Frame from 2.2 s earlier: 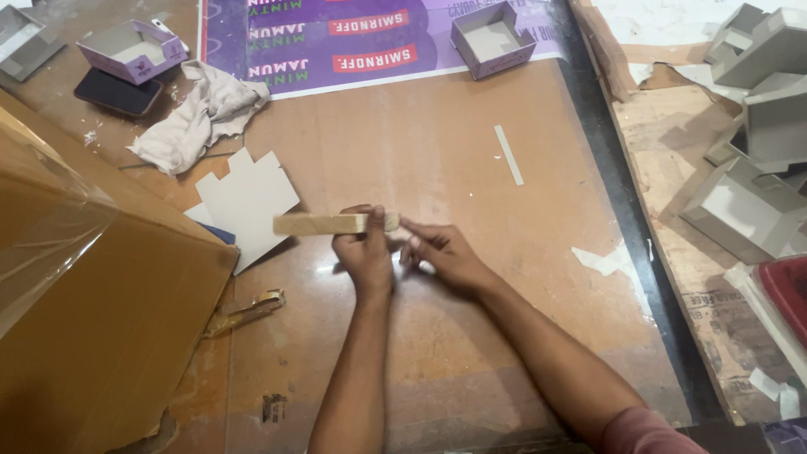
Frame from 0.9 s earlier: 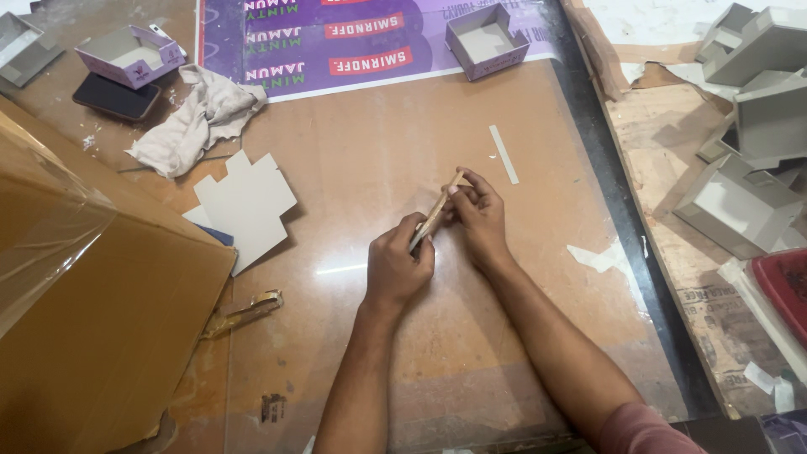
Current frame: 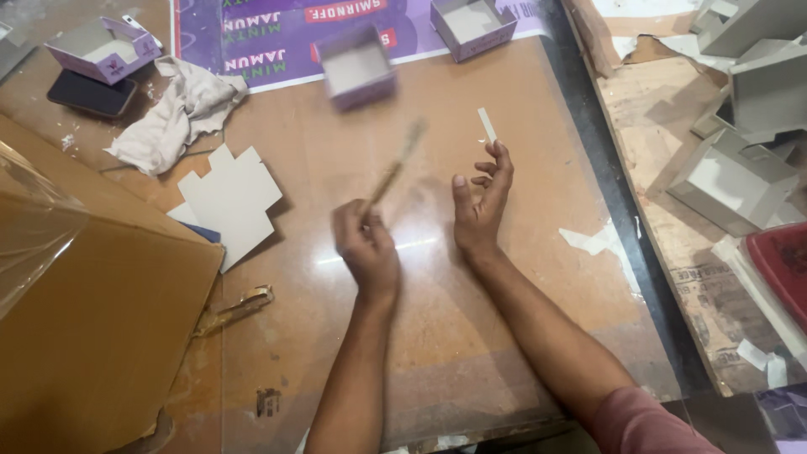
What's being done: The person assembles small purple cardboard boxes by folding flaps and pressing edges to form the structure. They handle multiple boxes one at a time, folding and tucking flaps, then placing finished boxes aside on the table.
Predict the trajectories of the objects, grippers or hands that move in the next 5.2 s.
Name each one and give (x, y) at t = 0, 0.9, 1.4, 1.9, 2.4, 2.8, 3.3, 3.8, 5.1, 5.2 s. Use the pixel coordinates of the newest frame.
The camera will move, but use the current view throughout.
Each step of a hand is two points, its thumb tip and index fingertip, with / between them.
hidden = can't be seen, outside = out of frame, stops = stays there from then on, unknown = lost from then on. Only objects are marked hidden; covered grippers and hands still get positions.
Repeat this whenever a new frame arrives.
flat wooden folding stick: (391, 177) (335, 191) (332, 210) (435, 291) (433, 332) (427, 290) (453, 373) (456, 357) (431, 350) (439, 374)
small purple cardboard box: (357, 68) (393, 211) (471, 306) (473, 320) (478, 314) (467, 321) (457, 303) (457, 321) (482, 349) (480, 346)
left hand: (372, 209)/(368, 205) (342, 210)/(328, 198) (340, 224)/(330, 220) (425, 297)/(421, 294) (454, 322)/(467, 295) (425, 287)/(434, 271) (489, 377)/(497, 348) (447, 379)/(456, 352) (461, 355)/(475, 318) (468, 377)/(488, 339)
right hand: (452, 180)/(489, 144) (381, 263)/(392, 252) (496, 305)/(473, 298) (489, 343)/(476, 342) (495, 339)/(476, 335) (487, 337)/(470, 327) (480, 340)/(469, 335) (480, 340)/(467, 329) (496, 386)/(472, 346) (500, 385)/(475, 345)

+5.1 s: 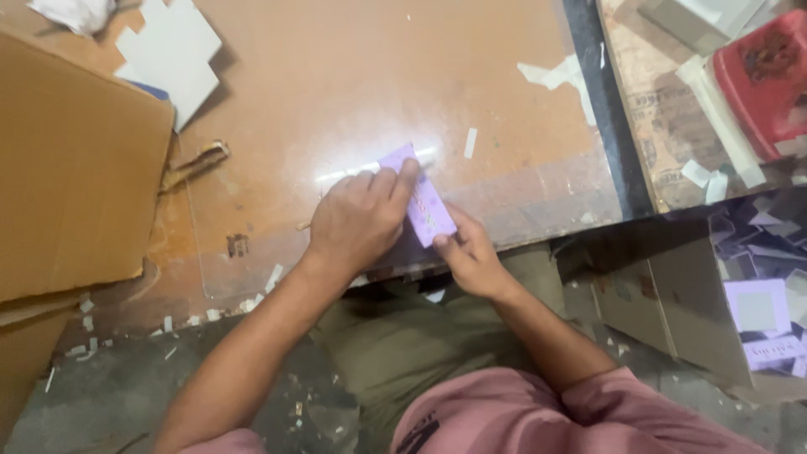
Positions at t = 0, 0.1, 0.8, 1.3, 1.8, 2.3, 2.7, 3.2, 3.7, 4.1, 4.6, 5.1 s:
flat wooden folding stick: (366, 198) (374, 219) (443, 222) (409, 188) (359, 148) (342, 133) (401, 197) (398, 190) (295, 160) (319, 175) (318, 143) (364, 150)
small purple cardboard box: (417, 197) (415, 193) (406, 181) (402, 192) (394, 185) (382, 181) (366, 172) (370, 163) (376, 187) (382, 212) (378, 182) (396, 193)
left hand: (397, 204)/(409, 165) (404, 224)/(421, 185) (422, 224)/(447, 184) (390, 189)/(393, 160) (365, 158)/(349, 127) (337, 147)/(331, 116) (388, 210)/(392, 170) (377, 202)/(383, 165) (306, 163)/(303, 157) (325, 178)/(307, 140) (330, 155)/(312, 121) (357, 180)/(365, 139)
right hand: (435, 236)/(420, 205) (439, 234)/(422, 203) (436, 223)/(421, 201) (419, 195)/(411, 194) (371, 157)/(360, 132) (401, 208)/(384, 187) (395, 205)/(389, 199) (397, 203)/(385, 205) (399, 217)/(386, 214) (368, 193)/(357, 184) (409, 219)/(394, 197) (418, 220)/(406, 206)

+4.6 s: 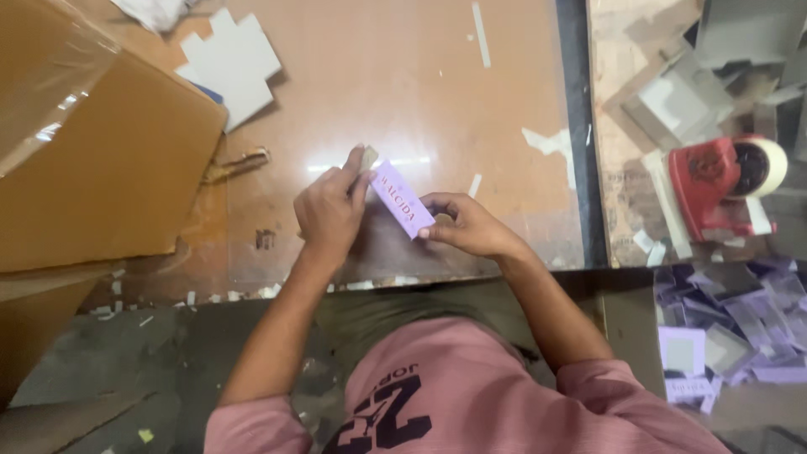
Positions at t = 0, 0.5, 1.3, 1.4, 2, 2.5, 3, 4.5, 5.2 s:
flat wooden folding stick: (363, 166) (396, 176) (377, 182) (329, 156) (388, 201) (368, 224) (385, 208) (404, 280) hidden
small purple cardboard box: (401, 201) (409, 210) (408, 209) (397, 207) (430, 194) (427, 212) (425, 220) (414, 204) (422, 206)
left hand: (371, 177)/(361, 150) (387, 198)/(398, 168) (376, 195)/(372, 189) (338, 173)/(338, 150) (379, 217)/(390, 190) (367, 228)/(368, 212) (410, 195)/(412, 180) (417, 281)/(424, 258) (401, 199)/(419, 190)
right hand: (422, 233)/(411, 214) (425, 234)/(416, 221) (423, 240)/(415, 229) (422, 247)/(415, 237) (416, 245)/(410, 226) (469, 210)/(457, 200) (398, 262)/(460, 200) (409, 244)/(458, 197) (417, 255)/(462, 198)

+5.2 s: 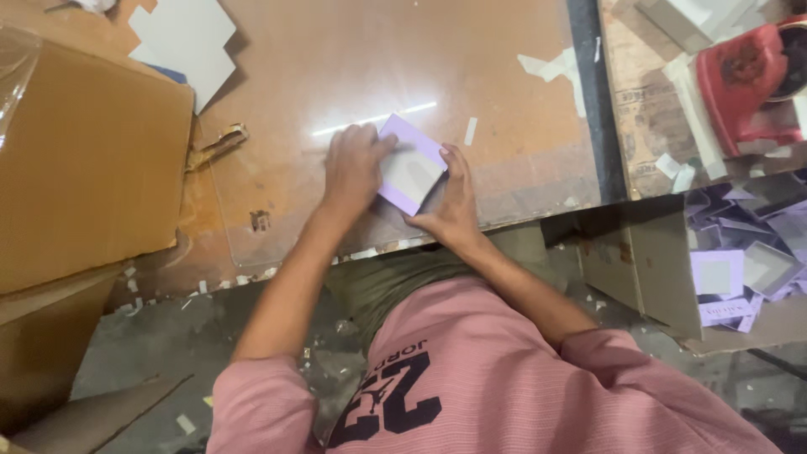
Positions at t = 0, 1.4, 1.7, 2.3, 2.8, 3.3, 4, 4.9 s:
flat wooden folding stick: hidden (369, 154) (404, 155) (398, 140) (392, 166) (386, 193) (346, 205) (346, 199)
small purple cardboard box: (406, 164) (421, 160) (437, 185) (434, 168) (435, 174) (425, 172) (405, 173) (396, 179)
left hand: (381, 159)/(400, 148) (367, 162)/(365, 150) (411, 158)/(406, 150) (418, 131)/(413, 144) (420, 139)/(429, 117) (446, 215)/(454, 194) (354, 204)/(354, 193) (345, 212)/(339, 179)
right hand: (407, 217)/(447, 152) (422, 212)/(465, 129) (434, 229)/(436, 138) (438, 209)/(429, 173) (443, 206)/(434, 172) (435, 219)/(435, 183) (411, 181)/(413, 173) (420, 182)/(420, 185)

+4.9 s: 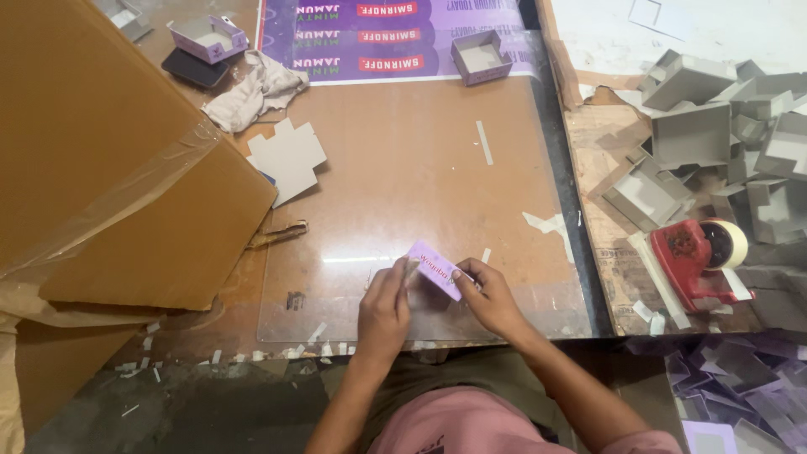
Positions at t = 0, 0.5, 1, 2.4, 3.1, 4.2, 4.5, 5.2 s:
flat wooden folding stick: (403, 275) (399, 301) (350, 257) (389, 288) (364, 216) (396, 253) (404, 262) hidden
small purple cardboard box: (435, 272) (445, 301) (441, 295) (413, 268) (417, 264) (420, 268) (418, 264) (416, 262)
left hand: (399, 285)/(402, 258) (427, 296)/(436, 262) (368, 273)/(359, 254) (425, 281)/(430, 259) (369, 224)/(373, 214) (391, 276)/(400, 266) (426, 244)/(424, 240) (409, 323)/(426, 315)
right hand: (455, 276)/(453, 280) (460, 315)/(447, 302) (465, 313)/(455, 310) (427, 295)/(421, 280) (442, 278)/(431, 269) (424, 312)/(458, 250) (423, 312)/(463, 250) (429, 306)/(449, 256)

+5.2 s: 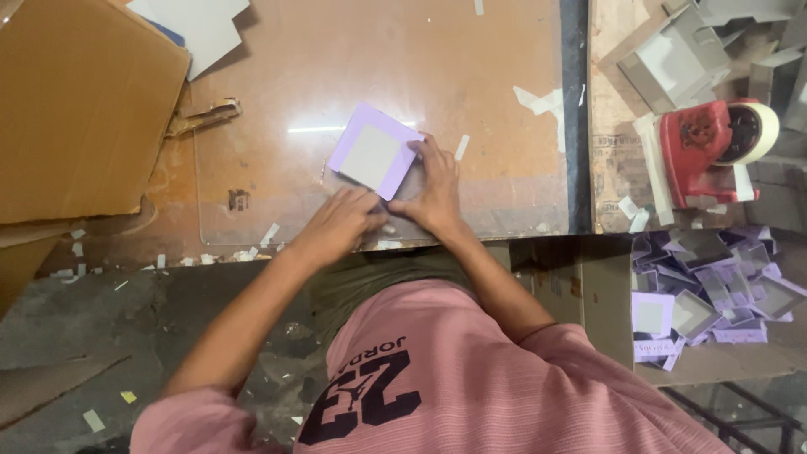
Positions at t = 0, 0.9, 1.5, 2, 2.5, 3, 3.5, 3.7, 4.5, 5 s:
flat wooden folding stick: hidden (391, 193) (273, 177) (287, 165) (291, 185) (295, 203) (291, 193) (292, 195) (290, 195) (291, 203)
left hand: (366, 226)/(386, 217) (366, 200)/(386, 177) (341, 168)/(349, 159) (338, 171)/(343, 160) (338, 156)/(356, 141) (337, 157)/(355, 130) (350, 152)/(361, 112) (353, 155)/(357, 107) (346, 156)/(362, 128) (342, 151)/(364, 127)
right hand: (390, 204)/(415, 145) (418, 161)/(413, 159) (414, 162)/(417, 155) (414, 164)/(417, 157) (410, 170)/(413, 162) (412, 171)/(414, 164) (411, 168)/(413, 160) (411, 168)/(413, 159) (412, 171)/(415, 159) (414, 169)/(420, 151)

